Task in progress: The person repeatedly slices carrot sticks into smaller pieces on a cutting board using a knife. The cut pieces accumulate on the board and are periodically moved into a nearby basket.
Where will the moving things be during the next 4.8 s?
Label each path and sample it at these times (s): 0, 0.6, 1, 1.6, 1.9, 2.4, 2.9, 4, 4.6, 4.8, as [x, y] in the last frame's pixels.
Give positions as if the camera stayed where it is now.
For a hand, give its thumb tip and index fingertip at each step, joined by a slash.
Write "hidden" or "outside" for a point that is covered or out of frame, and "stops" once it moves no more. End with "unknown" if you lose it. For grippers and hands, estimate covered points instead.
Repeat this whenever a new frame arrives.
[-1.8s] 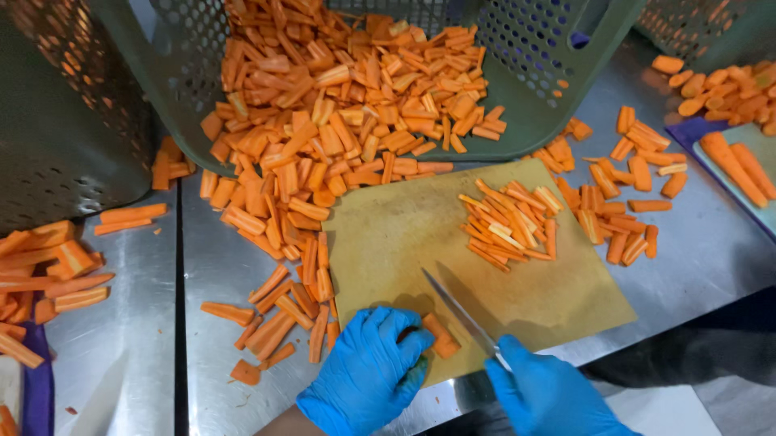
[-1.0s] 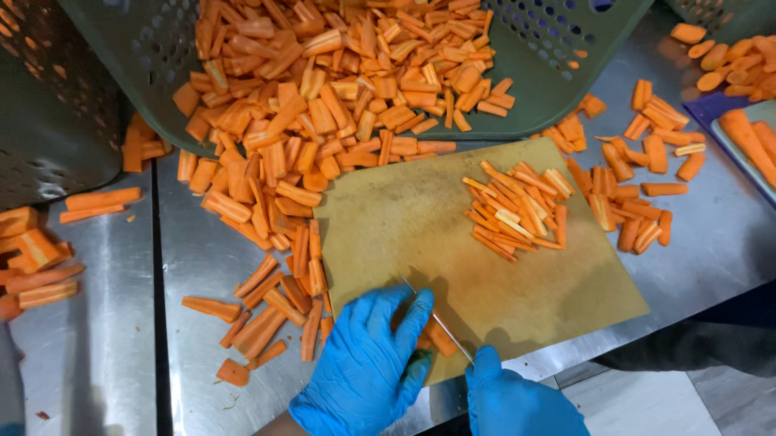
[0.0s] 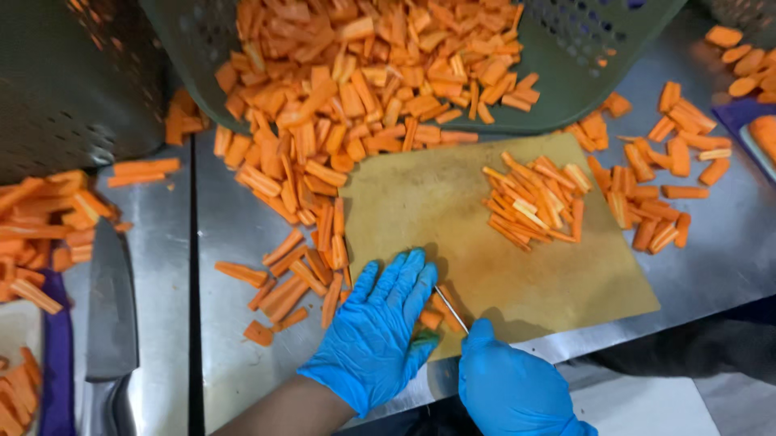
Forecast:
small kitchen knife: [451, 310] [443, 302] [465, 307] [507, 315] [448, 307] [443, 327] [443, 326] [434, 328] [445, 309] [444, 305]
short carrot slab: [446, 312] [447, 303] [448, 308] [486, 265] stops
left hand: [431, 345]/[426, 270] [427, 339]/[418, 263] [428, 334]/[419, 250] [409, 307]/[406, 286] [401, 312]/[410, 260] [410, 326]/[417, 256] [428, 347]/[409, 259] [419, 342]/[412, 251] [404, 314]/[402, 227] [413, 317]/[409, 231]
right hand: [473, 353]/[486, 343] [470, 345]/[480, 337] [490, 343]/[501, 327] [543, 363]/[550, 349] [471, 354]/[482, 338] [470, 376]/[483, 359] [467, 368]/[483, 361] [469, 383]/[473, 355] [480, 361]/[478, 319] [473, 350]/[478, 319]

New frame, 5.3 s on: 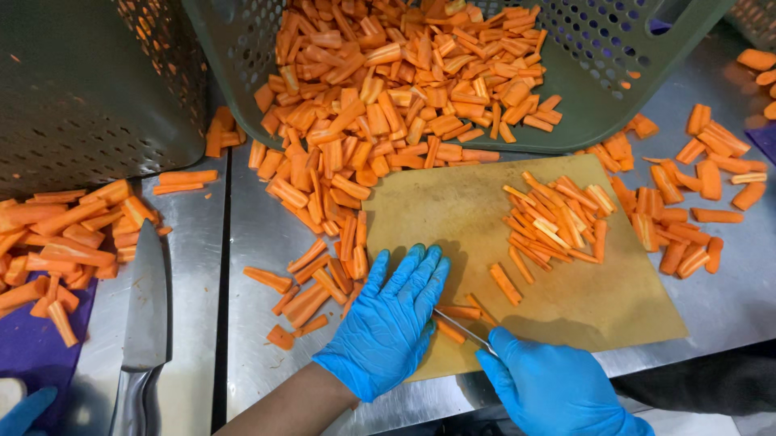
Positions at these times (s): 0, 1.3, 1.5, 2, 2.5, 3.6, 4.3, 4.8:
small kitchen knife: [463, 328] [466, 338] [461, 337] [480, 300] [529, 254] [475, 343] [473, 360] [465, 350]
short carrot slab: [449, 328] [451, 336] [450, 334] [471, 285] hidden hidden hidden hidden
left hand: [431, 330]/[440, 262] [432, 335]/[440, 270] [432, 339]/[439, 270] [319, 285]/[297, 256] [337, 281]/[332, 228] [430, 347]/[452, 283] [432, 355]/[443, 290] [432, 346]/[440, 277]
right hand: [489, 363]/[499, 349] [489, 375]/[505, 366] [485, 375]/[502, 361] [510, 324]/[528, 330] [546, 278]/[567, 292] [511, 379]/[513, 355] [509, 412]/[513, 389] [510, 405]/[511, 387]

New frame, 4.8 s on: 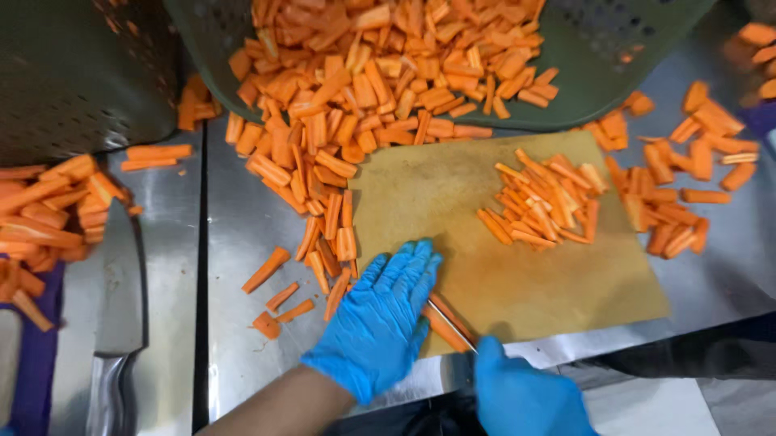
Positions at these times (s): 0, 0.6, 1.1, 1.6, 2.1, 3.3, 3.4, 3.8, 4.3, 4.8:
small kitchen knife: [453, 328] [449, 299] [448, 302] [453, 297] [449, 311] [511, 236] [513, 236] [517, 252] [460, 288] [461, 305]
long carrot slab: [447, 325] [449, 324] [441, 319] [447, 313] [438, 316] [499, 227] [503, 227] [496, 237] stops
thick carrot chunk: hidden hidden hidden hidden hidden hidden [339, 213] [435, 284] stops
left hand: [421, 326]/[430, 257] [423, 306]/[421, 231] [428, 307]/[421, 232] [425, 307]/[420, 226] [428, 317]/[419, 242] [344, 233]/[335, 211] [341, 226]/[330, 207] [440, 300]/[421, 264] [421, 299]/[419, 277] [419, 305]/[421, 282]
right hand: [496, 380]/[498, 363] [479, 339]/[490, 323] [487, 343]/[492, 326] [478, 335]/[491, 319] [484, 357]/[494, 346] [532, 266]/[553, 272] [531, 267]/[552, 273] [533, 291]/[549, 289] [483, 324]/[495, 307] [487, 341]/[496, 347]

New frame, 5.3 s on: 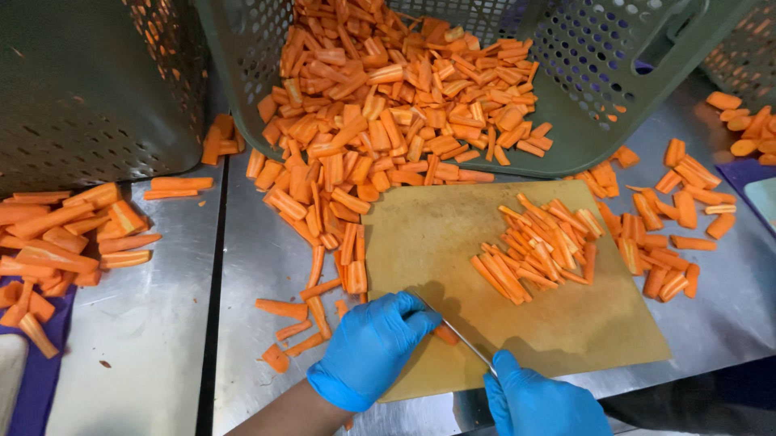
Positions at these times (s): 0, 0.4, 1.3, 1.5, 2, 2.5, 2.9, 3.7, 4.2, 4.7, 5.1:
small kitchen knife: [467, 343] [456, 344] [446, 349] [450, 348] [457, 329] [456, 341] [458, 350] [488, 267] [497, 309] [465, 339] [465, 344]
thick carrot chunk: [444, 332] [434, 338] [436, 333] [439, 334] [434, 329] [438, 329] [441, 335] [492, 249] hidden hidden hidden
narrow carrot stick: hidden hidden hidden hidden hidden hidden hidden [347, 241] [450, 337] stops
left hand: [415, 332]/[432, 317] [408, 337]/[426, 323] [403, 334]/[408, 318] [411, 331]/[428, 278] [417, 340]/[416, 263] [415, 344]/[423, 273] [425, 353]/[424, 279] [359, 248]/[338, 247] [436, 337]/[430, 320] [431, 358]/[431, 279] [436, 363]/[430, 274]
right hand: [495, 385]/[500, 362] [486, 391]/[496, 377] [481, 406]/[483, 382] [496, 404]/[495, 382] [480, 371]/[492, 351] [487, 377]/[497, 367] [491, 386]/[495, 372] [516, 296]/[523, 297] [524, 350]/[533, 331] [497, 374]/[506, 358] [496, 394]/[502, 382]

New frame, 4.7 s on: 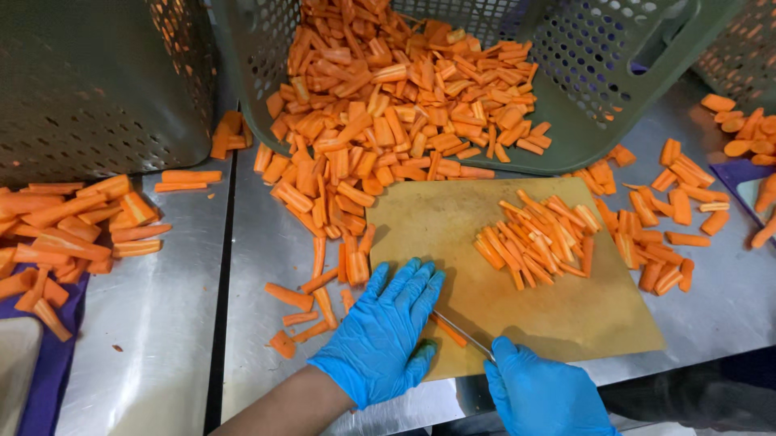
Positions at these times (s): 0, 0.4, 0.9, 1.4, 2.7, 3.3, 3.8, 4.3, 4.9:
small kitchen knife: [466, 335] [465, 340] [454, 291] [505, 263] [454, 336] [437, 340] [510, 293] [495, 317] [459, 344]
narrow carrot stick: [449, 329] [450, 330] [444, 303] [495, 243] hidden hidden hidden hidden hidden
narrow carrot stick: hidden hidden hidden [342, 261] [452, 331] [426, 312] [481, 250] stops
wide carrot chunk: hidden hidden hidden hidden hidden hidden [368, 273] [441, 338] [441, 347]
left hand: [432, 352]/[433, 275] [437, 357]/[432, 270] [418, 301]/[413, 233] [328, 272]/[324, 262] [423, 351]/[430, 275] [341, 276]/[362, 244] [356, 282]/[365, 262] [427, 338]/[440, 321] [432, 360]/[443, 290]
right hand: [496, 370]/[505, 354] [495, 389]/[502, 379] [483, 336]/[495, 326] [528, 295]/[540, 301] [485, 379]/[495, 372] [465, 367]/[480, 350] [537, 323]/[546, 325] [517, 357]/[525, 339] [486, 383]/[494, 367]

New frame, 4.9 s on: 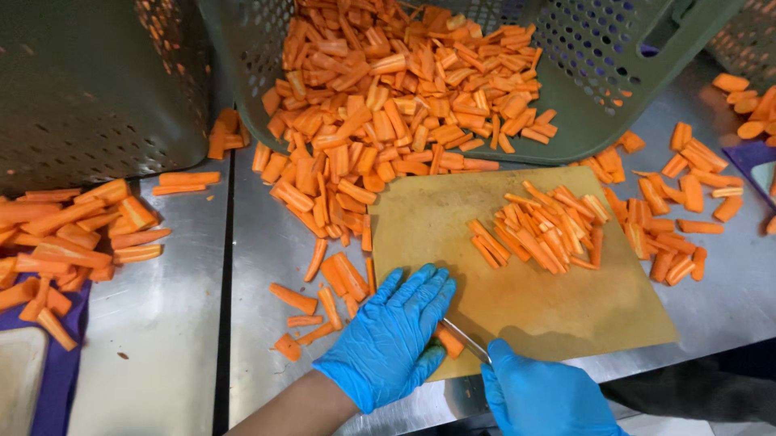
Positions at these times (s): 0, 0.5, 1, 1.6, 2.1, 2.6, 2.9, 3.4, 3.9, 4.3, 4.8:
small kitchen knife: [466, 337] [457, 335] [452, 339] [453, 342] [448, 348] [457, 322] [477, 306] [519, 269] [503, 303] [492, 301] [489, 320]
wide carrot chunk: [447, 340] [443, 339] [442, 347] [443, 337] [441, 347] [443, 332] [474, 290] hidden hidden hidden hidden
broad carrot slab: hidden hidden hidden hidden hidden hidden [351, 280] [423, 314] [458, 330] [452, 342] [452, 342]
small carrot slab: hidden hidden hidden hidden hidden hidden hidden hidden hidden [455, 304] [462, 318]
left hand: [438, 355]/[448, 284] [434, 355]/[437, 275] [430, 368]/[431, 285] [430, 361]/[430, 275] [432, 358]/[424, 282] [369, 296]/[380, 228] [328, 282]/[343, 259] [400, 313]/[408, 297] [433, 332]/[438, 319] [443, 317]/[451, 293] [433, 352]/[445, 290]
right hand: [494, 376]/[501, 359] [478, 368]/[489, 348] [481, 383]/[488, 373] [474, 379]/[489, 361] [476, 390]/[489, 379] [485, 370]/[494, 350] [506, 335]/[522, 332] [537, 298]/[556, 305] [522, 336]/[534, 324] [510, 334]/[526, 329] [518, 359]/[526, 348]

